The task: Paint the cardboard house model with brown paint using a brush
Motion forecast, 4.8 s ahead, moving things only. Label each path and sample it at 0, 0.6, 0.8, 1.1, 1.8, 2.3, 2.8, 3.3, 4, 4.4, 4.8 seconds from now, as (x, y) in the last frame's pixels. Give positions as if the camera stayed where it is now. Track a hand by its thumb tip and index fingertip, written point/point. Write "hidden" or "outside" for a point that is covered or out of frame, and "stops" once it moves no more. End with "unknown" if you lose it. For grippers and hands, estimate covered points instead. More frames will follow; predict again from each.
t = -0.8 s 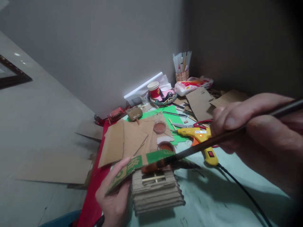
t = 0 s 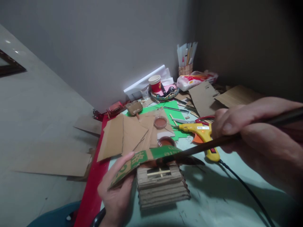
cardboard house model: (159, 177) (152, 174) (148, 172) (149, 172) (151, 173) (155, 175) (152, 175) (157, 178) (159, 179) (156, 178) (156, 178)
long dark-handled paintbrush: hidden hidden hidden hidden (216, 133) (213, 129) (220, 123) (224, 127) (226, 125) (231, 124) (236, 124)
left hand: (132, 165)/(130, 156) (128, 163)/(124, 155) (125, 163)/(121, 155) (125, 163)/(121, 155) (126, 162)/(123, 156) (128, 165)/(125, 158) (128, 164)/(125, 157) (131, 164)/(128, 158) stops

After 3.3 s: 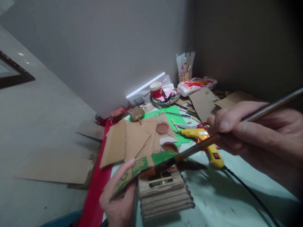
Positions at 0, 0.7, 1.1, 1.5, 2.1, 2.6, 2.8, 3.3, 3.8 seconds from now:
cardboard house model: (160, 185) (163, 186) (160, 185) (160, 185) (153, 182) (148, 180) (147, 180) (146, 182) (146, 183)
long dark-handled paintbrush: (223, 134) (224, 133) (229, 132) (233, 132) (240, 123) (252, 115) (258, 109) (266, 109) (270, 107)
left hand: (134, 171)/(132, 165) (136, 172)/(134, 165) (134, 172)/(132, 164) (135, 172)/(132, 164) (130, 170)/(127, 161) (126, 171)/(122, 162) (127, 173)/(120, 162) (127, 175)/(121, 163) (125, 175)/(119, 163)
right hand: (225, 124)/(221, 128) (228, 127)/(221, 133) (221, 126)/(220, 132) (242, 118)/(236, 127) (235, 117)/(235, 124) (255, 99)/(258, 108) (247, 105)/(252, 115) (256, 101)/(260, 110) (256, 103)/(263, 111)

